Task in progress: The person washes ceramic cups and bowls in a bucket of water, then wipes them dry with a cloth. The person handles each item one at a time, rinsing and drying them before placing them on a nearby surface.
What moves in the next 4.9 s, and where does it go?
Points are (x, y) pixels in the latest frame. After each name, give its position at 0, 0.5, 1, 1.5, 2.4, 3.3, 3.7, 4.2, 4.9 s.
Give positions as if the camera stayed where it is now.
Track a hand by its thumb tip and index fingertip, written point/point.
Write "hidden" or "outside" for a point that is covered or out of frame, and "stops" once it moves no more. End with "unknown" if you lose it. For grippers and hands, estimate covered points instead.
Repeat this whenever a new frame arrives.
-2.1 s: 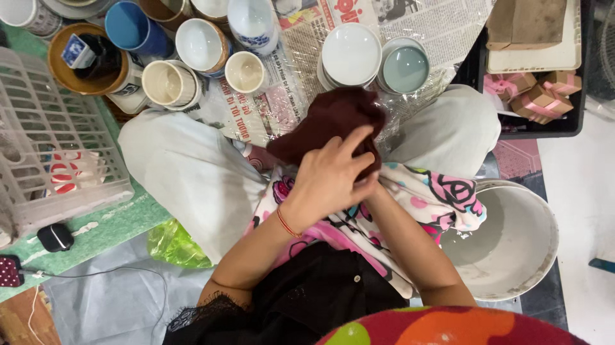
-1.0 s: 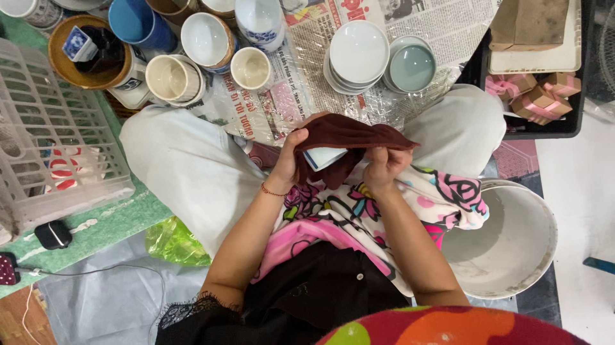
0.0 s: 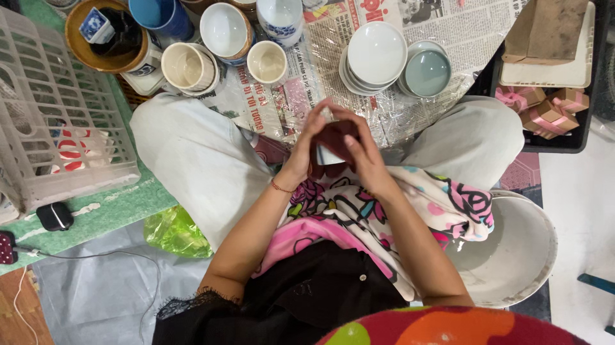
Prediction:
dark maroon cloth: (336, 139) (336, 143) (345, 132) (382, 175) (331, 133) (341, 151) (335, 142) (341, 147) (380, 158)
white cup with blue stripes: (330, 153) (328, 161) (324, 146) (320, 136) (314, 133) (320, 138) (314, 142) (319, 131) (311, 149)
left hand: (318, 119)/(329, 100) (313, 111)/(334, 114) (313, 140)/(326, 127) (298, 113)/(319, 109) (298, 114)/(322, 118) (303, 121)/(313, 117) (303, 115)/(322, 124) (301, 116)/(311, 113) (295, 117)/(324, 129)
right hand: (342, 140)/(337, 121) (355, 133)/(350, 148) (340, 143)/(352, 144) (442, 189)/(436, 176) (335, 168)/(340, 145) (343, 139)/(339, 123) (334, 173)/(319, 158) (349, 128)/(340, 120) (413, 144)/(385, 125)

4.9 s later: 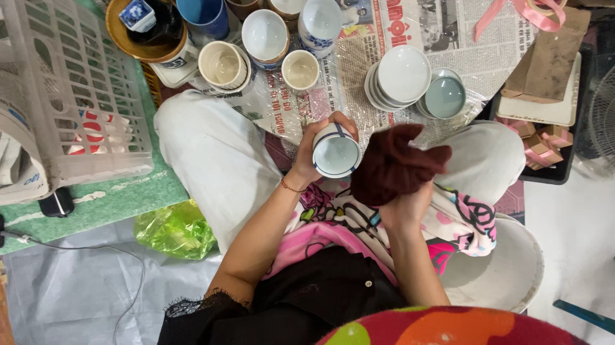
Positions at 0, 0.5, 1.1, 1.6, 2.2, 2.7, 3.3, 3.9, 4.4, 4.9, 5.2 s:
dark maroon cloth: (396, 166) (371, 145) (389, 164) (406, 153) (387, 160) (383, 158) (356, 160) (363, 159) (391, 156) (350, 141) (380, 141)
white cup with blue stripes: (335, 151) (341, 162) (360, 171) (376, 160) (360, 161) (358, 157) (350, 153) (342, 150) (357, 155) (359, 150) (361, 147)
left hand: (324, 119)/(350, 133) (341, 145)/(353, 125) (358, 123)/(372, 144) (378, 170)/(365, 138) (374, 170)/(373, 161) (371, 169)/(363, 154) (347, 163)/(354, 151) (334, 149)/(339, 135) (354, 158)/(353, 144) (341, 158)/(343, 148) (365, 155)/(359, 132)
right hand: (430, 156)/(403, 136) (360, 179)/(391, 146) (373, 168)/(387, 147) (390, 160)/(411, 156) (373, 163)/(387, 157) (372, 160)/(382, 158) (340, 191)/(340, 169) (350, 169)/(369, 140) (381, 153)/(402, 146) (357, 162)/(351, 151) (369, 158)/(382, 139)

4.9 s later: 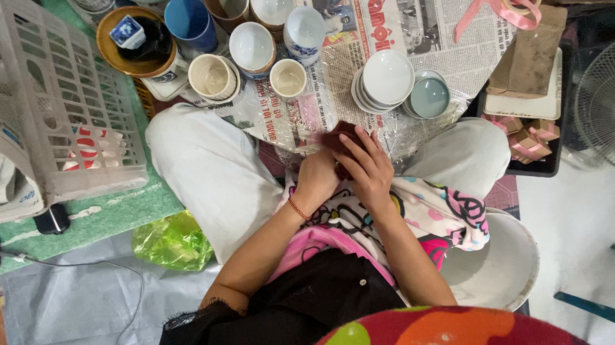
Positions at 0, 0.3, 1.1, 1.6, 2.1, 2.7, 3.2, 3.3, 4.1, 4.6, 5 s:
dark maroon cloth: (341, 142) (369, 141) (337, 164) (357, 146) (351, 135) (353, 126) (331, 111) (323, 103) (331, 67) stops
white cup with blue stripes: (352, 151) (353, 148) (340, 146) (333, 144) (331, 143) (331, 133) (311, 125) (308, 122) (315, 90) (333, 101) (329, 74)
left hand: (335, 159)/(337, 150) (358, 155)/(351, 133) (340, 162)/(338, 157) (327, 157)/(326, 118) (326, 146)/(327, 121) (322, 133)/(325, 119) (301, 122)/(306, 101) (297, 117)/(300, 91) (300, 83)/(307, 57) (319, 92)/(335, 76) (305, 65)/(327, 41)
right hand: (350, 162)/(342, 152) (362, 158)/(373, 139) (331, 179)/(327, 151) (350, 150)/(367, 129) (344, 139)/(342, 116) (347, 141)/(359, 111) (322, 114)/(323, 94) (331, 95)/(323, 86) (346, 80)/(334, 49) (347, 94)/(347, 82) (343, 54)/(339, 33)

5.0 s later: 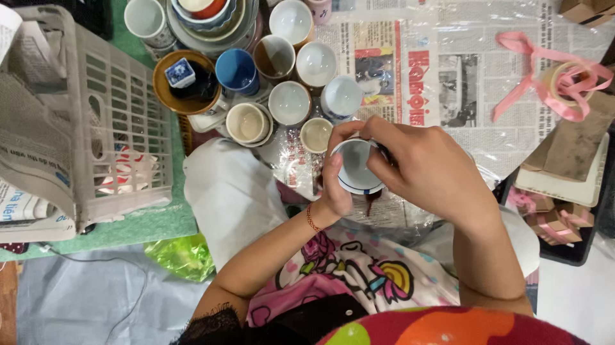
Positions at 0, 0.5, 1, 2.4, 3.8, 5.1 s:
white cup with blue stripes: (357, 167) (398, 187) (436, 164) (383, 115) (358, 61) (315, 139)
left hand: (337, 155)/(361, 128) (387, 178)/(406, 159) (405, 149)/(442, 135) (330, 129)/(348, 116) (318, 105)/(319, 69) (305, 128)/(299, 121)
right hand: (374, 156)/(373, 137) (415, 187)/(420, 178) (471, 160)/(478, 147) (405, 112)/(413, 110) (372, 53)/(374, 40) (331, 135)/(336, 125)

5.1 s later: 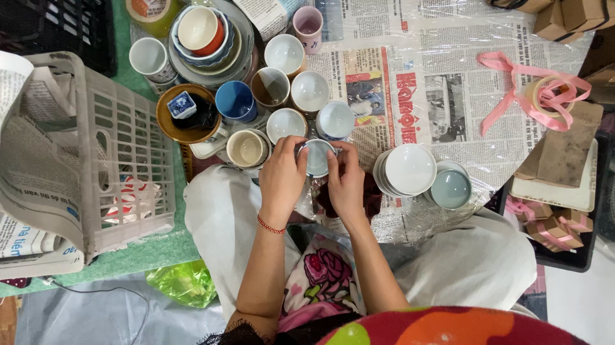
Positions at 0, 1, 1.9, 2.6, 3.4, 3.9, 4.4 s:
white cup with blue stripes: (316, 158) (335, 174) stops
left hand: (306, 149)/(300, 142) (385, 196)/(365, 172) (496, 270)/(499, 248) (506, 269)/(517, 263) (591, 307)/(606, 307) (561, 263)/(569, 261) (538, 238)/(544, 236)
right hand: (331, 154)/(335, 145) (332, 230)/(356, 229) outside outside outside outside outside

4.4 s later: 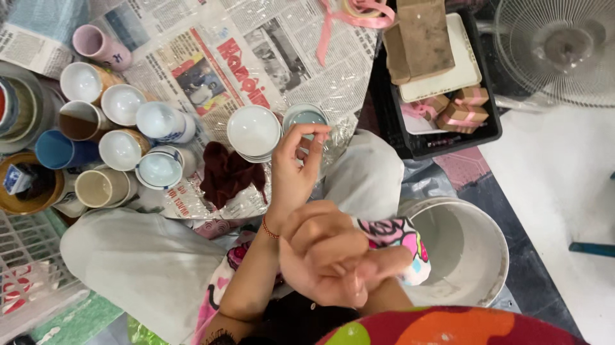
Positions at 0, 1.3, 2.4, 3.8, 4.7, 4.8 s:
left hand: (322, 135)/(326, 131) (274, 154)/(275, 144) (280, 134)/(275, 121) (267, 133)/(241, 102) (258, 159)/(253, 142) (247, 156)/(249, 145)
right hand: (360, 280)/(369, 263) (324, 120)/(303, 134) (296, 96)/(293, 112) (236, 103)/(229, 103) (242, 153)/(244, 149) (206, 160)/(209, 152)

